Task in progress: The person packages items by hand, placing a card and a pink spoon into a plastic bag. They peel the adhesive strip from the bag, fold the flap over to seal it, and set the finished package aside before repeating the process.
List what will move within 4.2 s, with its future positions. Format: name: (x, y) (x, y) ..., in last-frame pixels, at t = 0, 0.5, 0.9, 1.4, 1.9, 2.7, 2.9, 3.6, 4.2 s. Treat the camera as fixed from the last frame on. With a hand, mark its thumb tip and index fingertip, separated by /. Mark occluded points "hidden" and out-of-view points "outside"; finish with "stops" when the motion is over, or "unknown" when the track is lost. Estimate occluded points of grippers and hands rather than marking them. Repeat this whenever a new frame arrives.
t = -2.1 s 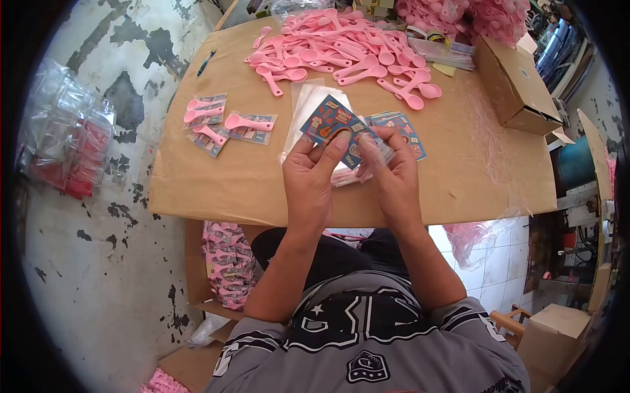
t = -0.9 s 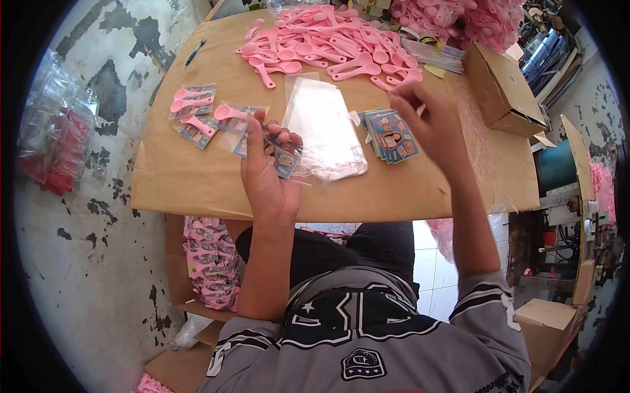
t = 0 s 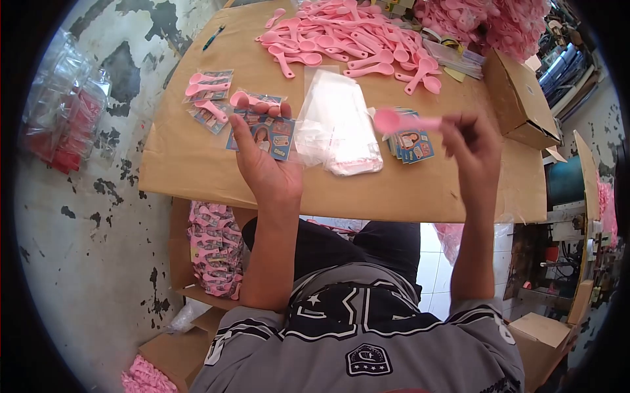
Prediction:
blue illustrated card: (262, 136) (315, 138) (339, 147) (351, 153) (372, 180) (380, 192) (370, 188) (374, 180) (379, 180)
clear plastic bag: (268, 137) (327, 145) (339, 149) (354, 166) (374, 171) (385, 183) (371, 185) (375, 178) (379, 181)
pink plastic spoon: (407, 122) (337, 148) (337, 136) (349, 141) (372, 212) hidden hidden (372, 208) hidden
left hand: (230, 118)/(247, 100) (289, 114)/(312, 100) (335, 116)/(353, 106) (341, 116)/(374, 115) (382, 158)/(385, 140) (389, 182)/(386, 134) (383, 170)/(379, 139) (365, 162)/(369, 146) (383, 179)/(377, 151)
right hand: (447, 125)/(446, 122) (377, 173)/(381, 160) (375, 183)/(389, 149) (379, 170)/(363, 152) (388, 173)/(401, 125) (421, 127)/(425, 120) (491, 122)/(493, 121) (404, 155)/(398, 149) (407, 172)/(412, 150)

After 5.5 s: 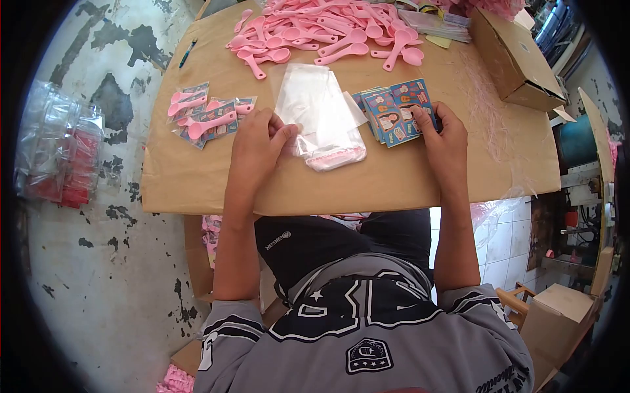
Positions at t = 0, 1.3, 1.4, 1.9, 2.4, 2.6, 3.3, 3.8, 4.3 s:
blue illustrated card: (414, 107) (368, 111) (372, 104) (346, 98) (387, 142) (373, 149) (327, 139) (308, 162) (281, 160)
clear plastic bag: (303, 123) (351, 169) (349, 169) (351, 158) (264, 121) (290, 132) (362, 152) (339, 173) (289, 155)
left hand: (291, 126)/(275, 128) (348, 196)/(354, 177) (346, 200)/(346, 172) (358, 167)/(357, 142) (293, 129)/(298, 117) (307, 130)/(311, 117) (333, 147)/(331, 128) (299, 135)/(282, 90) (279, 132)/(289, 106)
right hand: (416, 108)/(419, 116) (376, 109)/(370, 113) (379, 103)/(373, 108) (367, 92)/(353, 97) (404, 144)/(398, 138) (390, 150)/(383, 147) (372, 145)/(373, 134) (341, 168)/(348, 170) (340, 166)/(349, 149)

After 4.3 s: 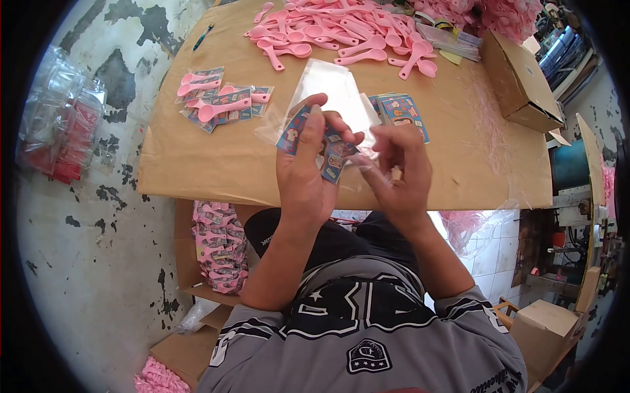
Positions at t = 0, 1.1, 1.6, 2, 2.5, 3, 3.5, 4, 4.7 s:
blue illustrated card: (315, 143) (254, 140) (301, 138) (328, 147) (332, 151) (372, 162) (364, 181) (373, 192) (361, 177)
clear plastic bag: (315, 143) (259, 142) (304, 140) (332, 148) (340, 160) (374, 148) (367, 166) (377, 177) (361, 175)
pink plastic spoon: (413, 58) (411, 76) (326, 147) (323, 135) (321, 138) (370, 200) (356, 218) (357, 214) (359, 208)
left hand: (310, 119)/(321, 96) (210, 127)/(227, 107) (272, 110)/(297, 94) (309, 116)/(336, 102) (315, 110)/(345, 97) (362, 140)/(370, 112) (377, 167)/(362, 116) (380, 187)/(373, 134) (370, 158)/(370, 143)
right hand: (361, 160)/(374, 145) (418, 99)/(421, 94) (365, 174)/(360, 153) (362, 170)/(377, 132) (386, 162)/(370, 139) (390, 153)/(399, 113) (393, 130)/(397, 111) (407, 127)/(412, 117) (423, 149)/(417, 134)

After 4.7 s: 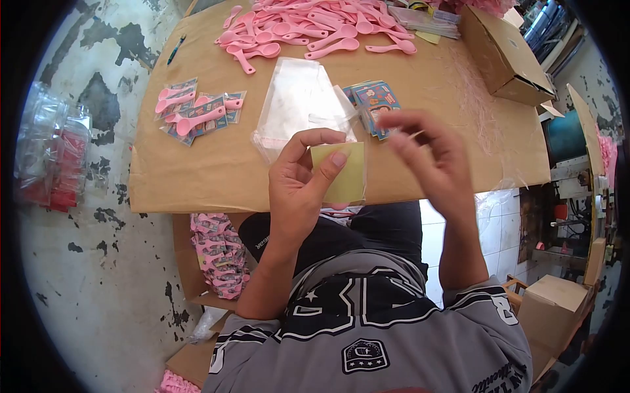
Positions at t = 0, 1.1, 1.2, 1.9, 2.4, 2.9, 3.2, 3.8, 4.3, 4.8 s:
blue illustrated card: (340, 173) (353, 171) (351, 164) (197, 112) (208, 90) stops
clear plastic bag: (340, 171) (353, 169) (351, 165) (196, 113) (205, 91) stops
pink plastic spoon: (339, 206) (354, 200) (330, 189) (188, 126) (203, 89) stops
blue illustrated card: (379, 103) (379, 103) (379, 103) (379, 103) (379, 103) (379, 103) (382, 108) (366, 106) (314, 133) (350, 136)
clear plastic bag: hidden hidden hidden hidden (295, 119) (288, 127) (281, 135) (285, 143) (215, 96) (266, 111)
left hand: (340, 154)/(340, 138) (338, 159)/(325, 121) (349, 167)/(345, 129) (199, 120)/(186, 97) (296, 120)/(282, 112) (291, 115)/(280, 108) (286, 118)/(276, 112) (289, 112)/(290, 116) (222, 101)/(233, 101) (286, 116)/(284, 102)
right hand: (398, 138)/(390, 122) (375, 149)/(371, 129) (377, 145)/(374, 122) (506, 96)/(491, 124) (500, 85)/(504, 82) (402, 114)/(417, 113) (389, 110)/(405, 115) (377, 119)/(372, 125) (337, 141)/(340, 139) (369, 139)/(361, 137)

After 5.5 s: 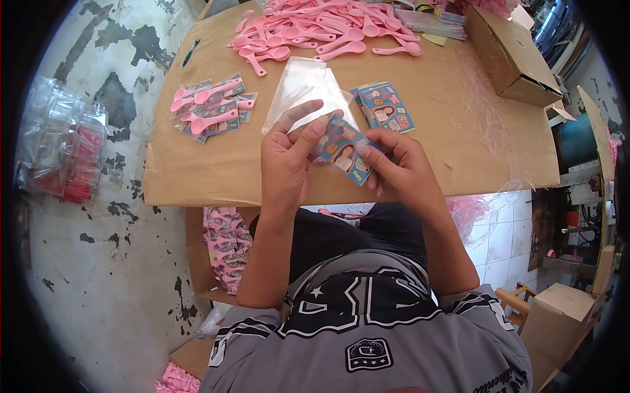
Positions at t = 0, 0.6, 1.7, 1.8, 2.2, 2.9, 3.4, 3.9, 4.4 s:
blue illustrated card: (345, 150) (322, 125) (246, 147) (239, 153) (246, 161) (254, 158) (238, 164) (249, 144) (288, 134)
clear plastic bag: (317, 134) (346, 143) (255, 151) (240, 157) (242, 164) (253, 160) (238, 169) (244, 148) (293, 138)
pink plastic spoon: (399, 49) (399, 49) (399, 49) (399, 49) (377, 44) (412, 43) (425, 63) (328, 154) (325, 143)
left hand: (319, 120)/(320, 104) (326, 130)/(319, 102) (213, 127)/(226, 115) (205, 131)/(219, 118) (213, 139)/(227, 123) (222, 133)/(238, 119) (200, 148)/(213, 130) (208, 135)/(226, 110) (249, 118)/(272, 93)
right hand: (362, 153)/(356, 147) (344, 138)/(342, 133) (368, 102)/(363, 95) (389, 56)/(387, 50) (380, 58)/(366, 46) (421, 40)/(414, 39) (440, 73)/(441, 65) (360, 159)/(365, 153) (375, 163)/(370, 153)

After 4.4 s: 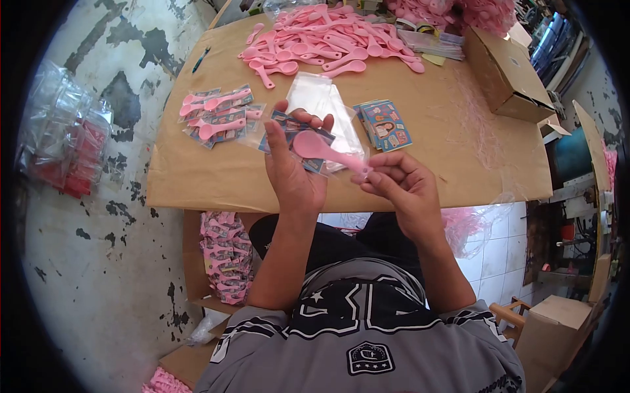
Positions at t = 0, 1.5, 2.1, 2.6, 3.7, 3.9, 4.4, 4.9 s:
blue illustrated card: (297, 143) (286, 172) (275, 190) (260, 195) (291, 154) (301, 136) (332, 132) (349, 130)
clear plastic bag: (302, 146) (299, 182) (285, 202) (271, 208) (302, 165) (309, 145) (338, 148) (349, 129)
pink plastic spoon: (330, 153) (280, 162) (269, 181) (254, 186) (286, 141) (294, 124) (324, 118) (346, 158)
left hand: (264, 125)/(285, 104) (263, 149)/(281, 126) (252, 171)/(271, 147) (238, 177)/(253, 153) (275, 126)/(295, 111) (283, 108)/(308, 97) (318, 97)/(354, 94) (340, 107)/(349, 92)
right hand: (375, 173)/(371, 164) (315, 194)/(319, 186) (309, 186)/(313, 178) (358, 176)/(364, 170) (388, 173)/(394, 167) (381, 179)/(386, 170) (385, 143)/(362, 118) (358, 128)/(367, 87)

